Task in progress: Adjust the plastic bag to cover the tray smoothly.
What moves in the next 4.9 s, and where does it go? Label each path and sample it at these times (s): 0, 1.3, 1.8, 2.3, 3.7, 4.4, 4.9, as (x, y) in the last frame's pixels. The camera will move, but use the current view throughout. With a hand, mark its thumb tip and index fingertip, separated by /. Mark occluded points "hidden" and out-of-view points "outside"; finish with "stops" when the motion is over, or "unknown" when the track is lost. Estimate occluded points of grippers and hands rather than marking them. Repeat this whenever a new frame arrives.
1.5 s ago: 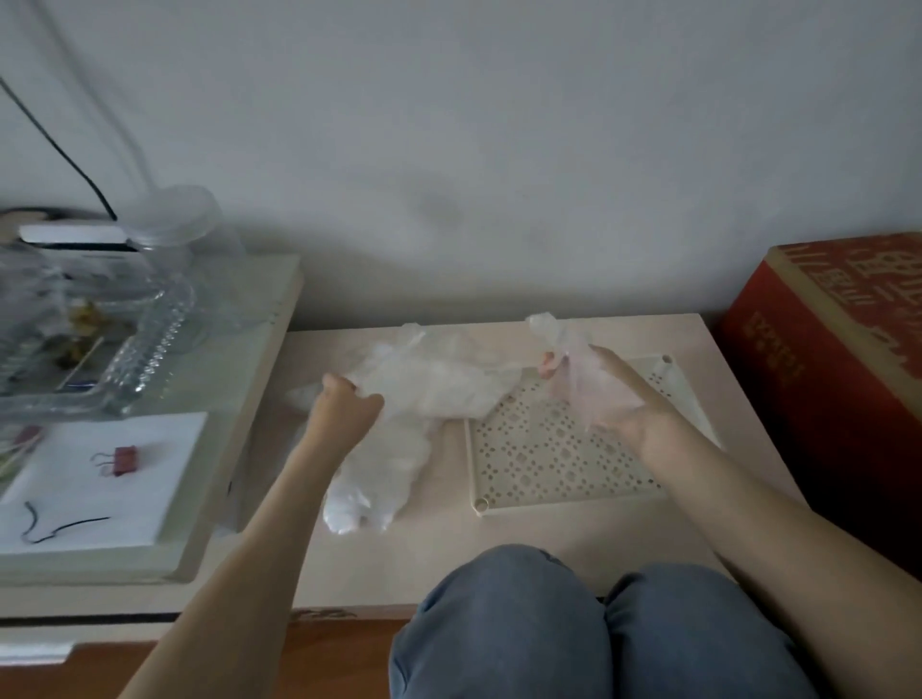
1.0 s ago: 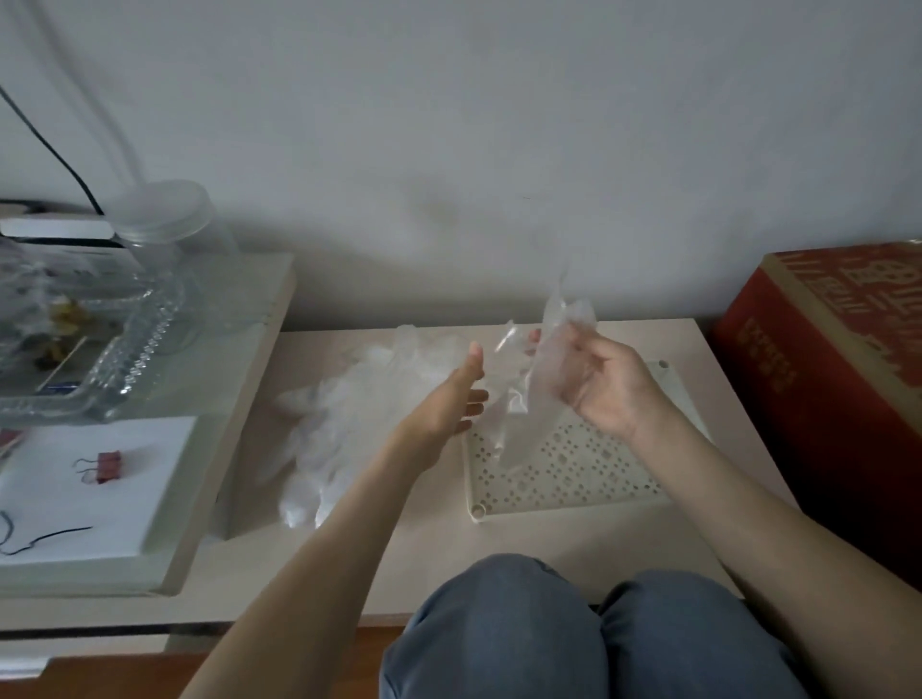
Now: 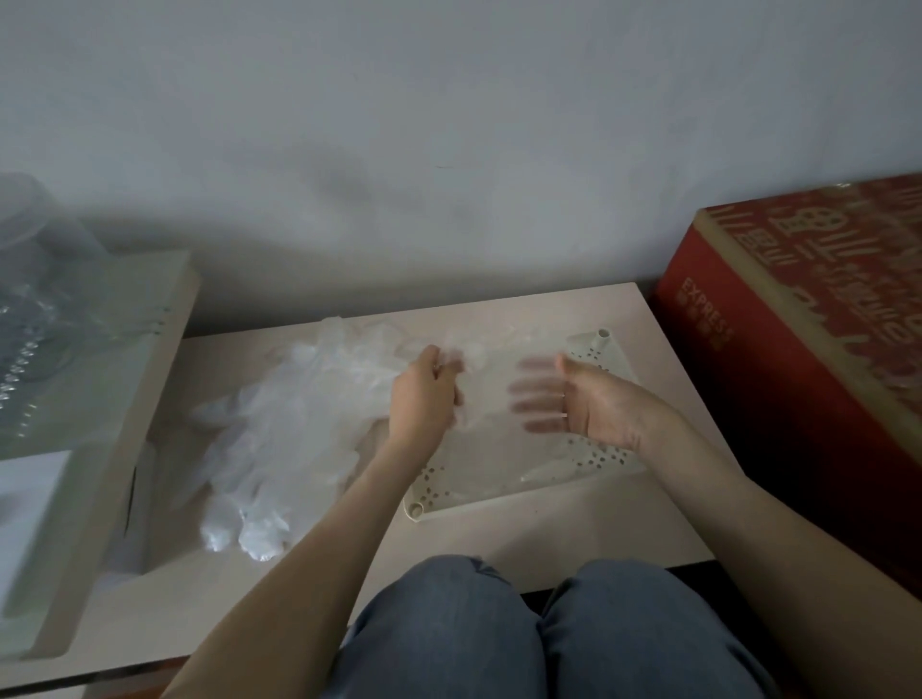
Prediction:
clear plastic glove: (501, 411) (516, 414) (490, 400) (508, 408) (530, 416) (532, 419) (547, 410)
left hand: (447, 359)/(453, 375) (456, 424)/(456, 443) (499, 377)/(506, 397) (473, 418)/(482, 439) (523, 436)/(520, 384) (522, 433)/(516, 379) (517, 413)/(512, 378)
right hand: (550, 355)/(516, 368) (601, 374)/(605, 362) (512, 345)/(506, 347) (553, 382)/(557, 386) (578, 389)/(574, 375) (557, 437)/(544, 388) (588, 383)/(595, 346)

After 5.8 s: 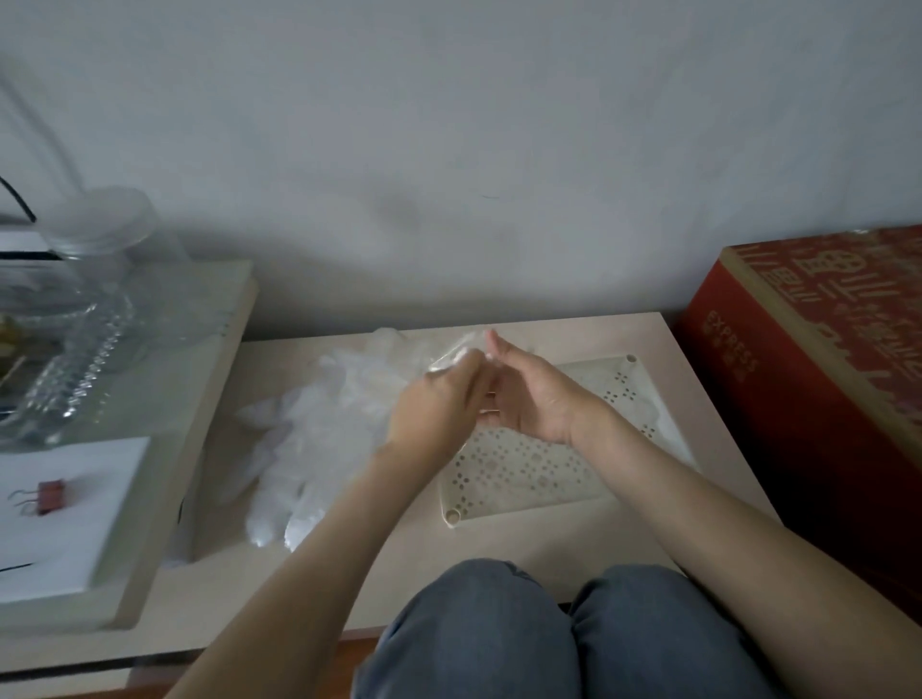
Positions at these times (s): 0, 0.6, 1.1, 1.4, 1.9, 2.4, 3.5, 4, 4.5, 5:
clear plastic glove: (461, 360) (564, 385) (569, 386) (552, 397) (531, 414) (514, 427) (532, 412) (543, 408) (553, 415) (550, 417)
left hand: (487, 367)/(473, 377) (494, 350)/(530, 432) (494, 371)/(518, 397) (490, 382)/(496, 390) (450, 363)/(435, 356) (507, 345)/(514, 367) (454, 367)/(460, 382) (497, 383)/(490, 387) (538, 371)/(535, 376) (500, 389)/(490, 410)
right hand: (477, 332)/(451, 373) (588, 357)/(567, 325) (613, 341)/(591, 333) (606, 361)/(603, 373) (607, 386)/(584, 402) (558, 370)/(539, 369) (594, 391)/(604, 390) (620, 352)/(585, 350) (573, 363)/(561, 394) (601, 371)/(610, 383)

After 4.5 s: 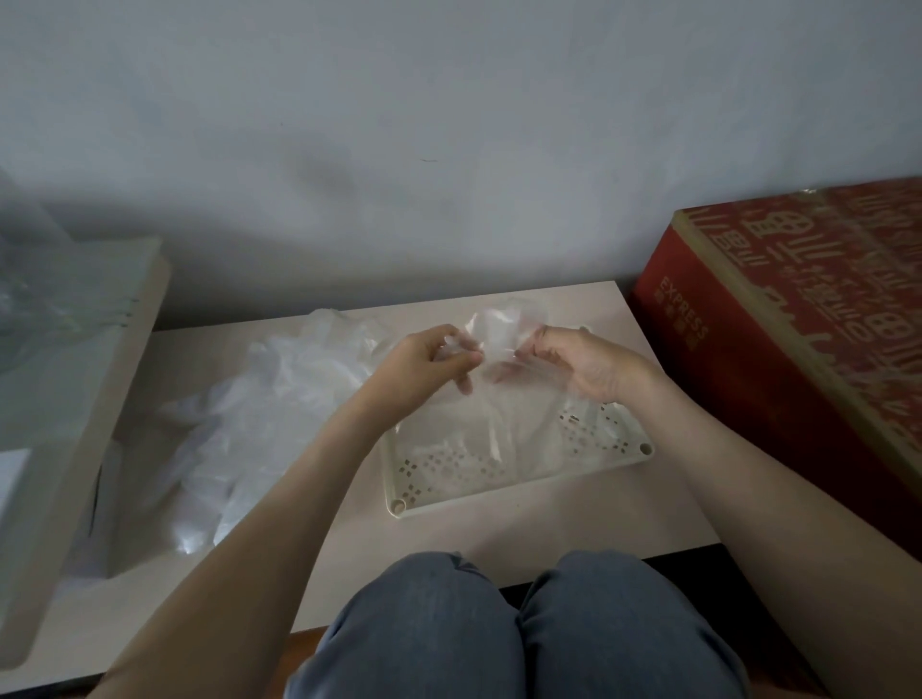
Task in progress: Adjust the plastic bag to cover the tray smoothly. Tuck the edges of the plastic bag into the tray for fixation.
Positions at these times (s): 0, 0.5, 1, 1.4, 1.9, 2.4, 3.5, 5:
clear plastic glove: (497, 396) (492, 396) (488, 399) (501, 409) (496, 416) (505, 416) (516, 421) (466, 430)
left hand: (479, 350)/(477, 356) (443, 371)/(433, 393) (444, 376)/(442, 406) (447, 379)/(442, 404) (436, 378)/(423, 400) (460, 391)/(438, 387) (508, 444)/(499, 391) (357, 418)/(351, 394)
right hand: (519, 340)/(504, 374) (546, 347)/(556, 359) (540, 394)/(511, 395) (553, 423)/(548, 426) (555, 470)/(545, 410) (563, 411)/(574, 413) (549, 455)/(559, 454) (457, 390)/(446, 368)

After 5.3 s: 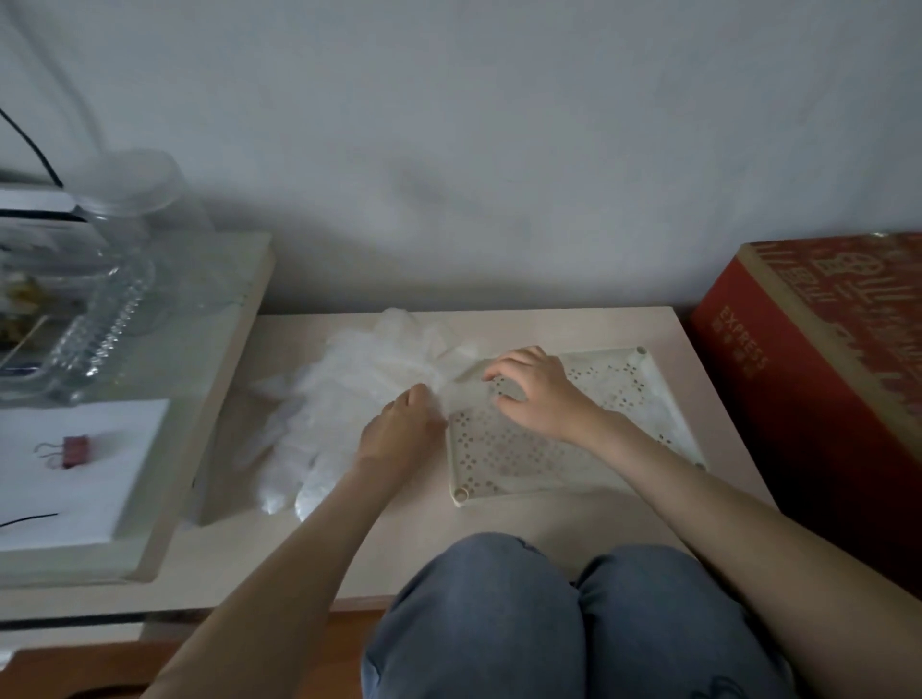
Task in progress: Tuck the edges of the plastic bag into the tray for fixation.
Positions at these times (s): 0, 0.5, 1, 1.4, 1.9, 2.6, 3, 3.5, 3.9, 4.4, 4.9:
clear plastic glove: hidden (412, 372) (411, 377) (396, 385) (383, 386) (387, 381) (388, 386) (387, 388) (391, 382) (394, 383) (447, 348)
left hand: (428, 410)/(421, 398) (422, 380)/(406, 394) (394, 389)/(374, 374) (403, 348)/(396, 377) (372, 360)/(389, 376) (393, 401)/(381, 373) (362, 423)/(355, 412) (359, 389)/(350, 387) (394, 406)/(370, 367) (381, 400)/(363, 362) (432, 304)/(454, 318)
right hand: (494, 390)/(483, 374) (490, 393)/(477, 376) (445, 381)/(456, 350) (407, 389)/(395, 376) (374, 378)/(402, 389) (404, 410)/(416, 357) (441, 382)/(438, 379) (440, 381)/(438, 382) (437, 382)/(439, 369) (430, 377)/(433, 379) (452, 342)/(456, 340)

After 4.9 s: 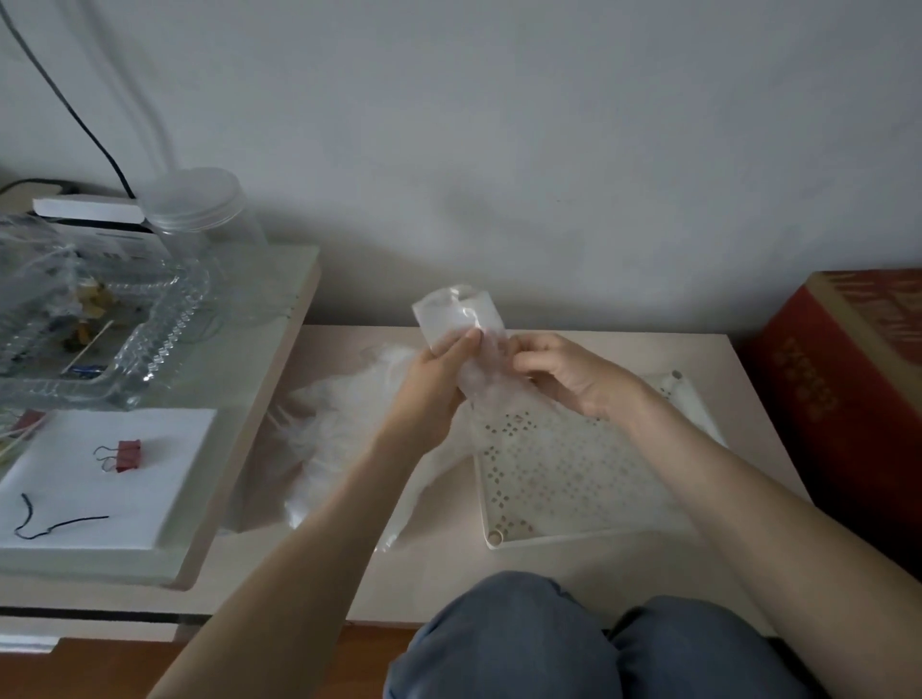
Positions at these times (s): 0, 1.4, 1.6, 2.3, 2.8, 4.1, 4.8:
clear plastic glove: (490, 372) (593, 450) (591, 452) (603, 447) (604, 460) (634, 455) (615, 458)
left hand: (477, 326)/(498, 341) (535, 405)/(544, 419) (527, 399)/(540, 408) (524, 404)/(538, 408) (539, 421)/(541, 423) (611, 480)/(595, 416) (606, 481)/(596, 416)
right hand: (496, 366)/(499, 364) (628, 412)/(612, 396) (627, 424)/(605, 413) (667, 423)/(672, 418) (657, 478)/(672, 442) (699, 408)/(698, 404) (654, 425)/(661, 367)

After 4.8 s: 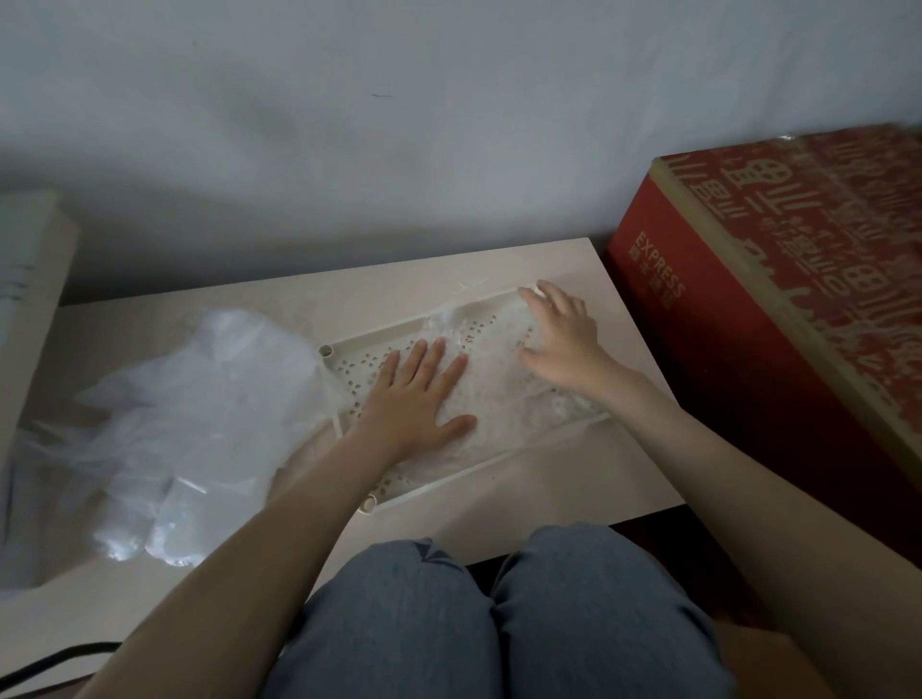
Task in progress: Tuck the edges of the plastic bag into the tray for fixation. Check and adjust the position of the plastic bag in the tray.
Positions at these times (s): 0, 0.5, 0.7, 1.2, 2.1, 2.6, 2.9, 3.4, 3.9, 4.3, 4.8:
clear plastic glove: (487, 386) (493, 386) (490, 386) (499, 383) (496, 384) (503, 383) (503, 385) (504, 383) (503, 376) (503, 376) (493, 386)
left hand: (476, 415)/(464, 347) (475, 415)/(462, 346) (475, 413)/(462, 346) (474, 414)/(463, 346) (463, 397)/(456, 342) (491, 388)/(485, 383) (495, 424)/(491, 421) (522, 451)/(502, 419) (507, 410)/(488, 412) (518, 430)/(499, 425) (477, 405)/(464, 345)
right hand: (520, 345)/(520, 282) (558, 357)/(539, 310) (520, 415)/(506, 365) (572, 377)/(558, 339) (554, 444)/(544, 427) (553, 387)/(555, 396) (552, 395)/(554, 394) (559, 429)/(548, 426) (552, 387)/(551, 392) (570, 410)/(560, 419) (534, 375)/(517, 348)

